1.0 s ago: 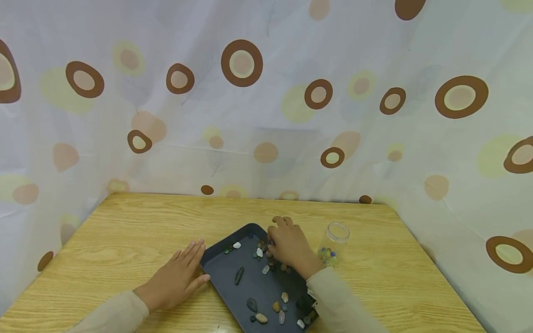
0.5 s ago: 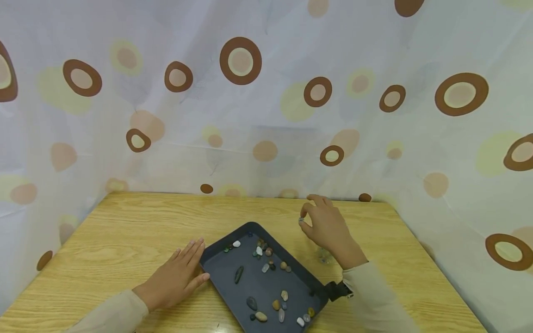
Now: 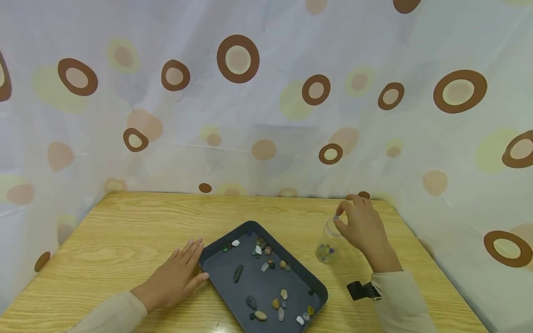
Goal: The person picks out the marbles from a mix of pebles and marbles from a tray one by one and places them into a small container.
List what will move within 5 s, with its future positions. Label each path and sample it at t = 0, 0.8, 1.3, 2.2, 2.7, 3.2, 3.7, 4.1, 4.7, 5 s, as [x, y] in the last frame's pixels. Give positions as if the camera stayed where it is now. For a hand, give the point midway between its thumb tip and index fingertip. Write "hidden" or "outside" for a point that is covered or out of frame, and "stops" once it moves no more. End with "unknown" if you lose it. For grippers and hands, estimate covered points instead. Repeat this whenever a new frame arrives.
green glass marble: [225, 249] [225, 249] [225, 249] [225, 249] [225, 249] [225, 249] [225, 246] [224, 245] [226, 243] [242, 228]
right hand: [340, 215] [339, 223] [338, 224] [298, 220] [246, 235] [233, 248] [232, 245] [232, 245] [234, 241] [249, 227]

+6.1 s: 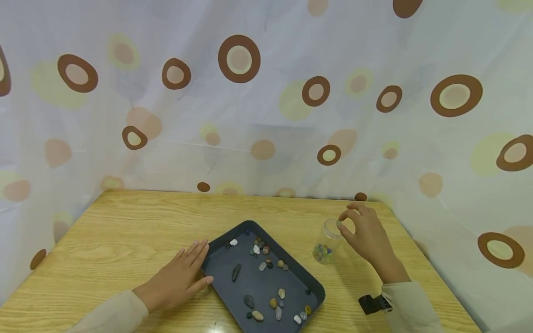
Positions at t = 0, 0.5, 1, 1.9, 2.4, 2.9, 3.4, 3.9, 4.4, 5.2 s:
dark glass marble: [227, 246] [227, 246] [227, 246] [227, 246] [227, 246] [227, 246] hidden hidden hidden [257, 221]
right hand: [342, 222] [341, 224] [341, 225] [290, 213] [247, 229] [235, 241] [234, 241] [236, 241] [236, 242] [264, 220]

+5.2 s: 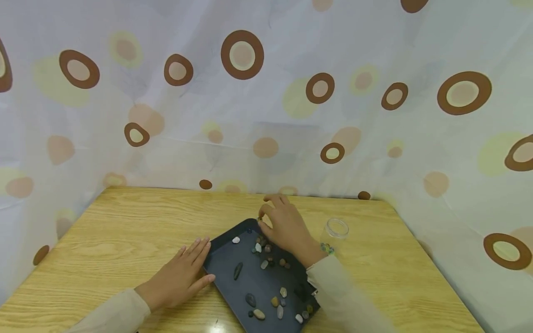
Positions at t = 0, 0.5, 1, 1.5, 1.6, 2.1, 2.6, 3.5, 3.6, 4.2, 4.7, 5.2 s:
dark glass marble: [259, 219] [317, 216] [337, 226] hidden hidden hidden hidden hidden hidden hidden hidden hidden
right hand: [266, 218] [321, 215] [341, 225] [342, 227] [341, 227] [340, 227] [325, 221] [264, 223] [260, 224] [252, 229] stops

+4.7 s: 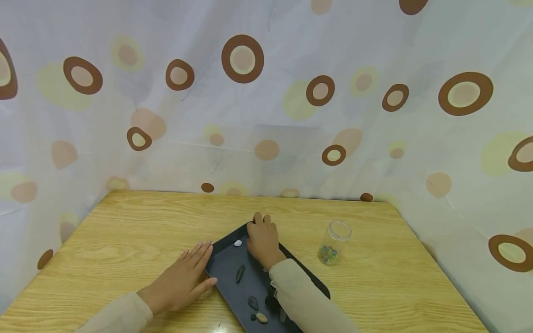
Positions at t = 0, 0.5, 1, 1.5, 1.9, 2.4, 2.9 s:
dark blue glass marble: hidden hidden hidden hidden hidden [326, 213] [342, 227]
right hand: [257, 232] [257, 233] [260, 232] [259, 228] [275, 212] [329, 213] [345, 226]

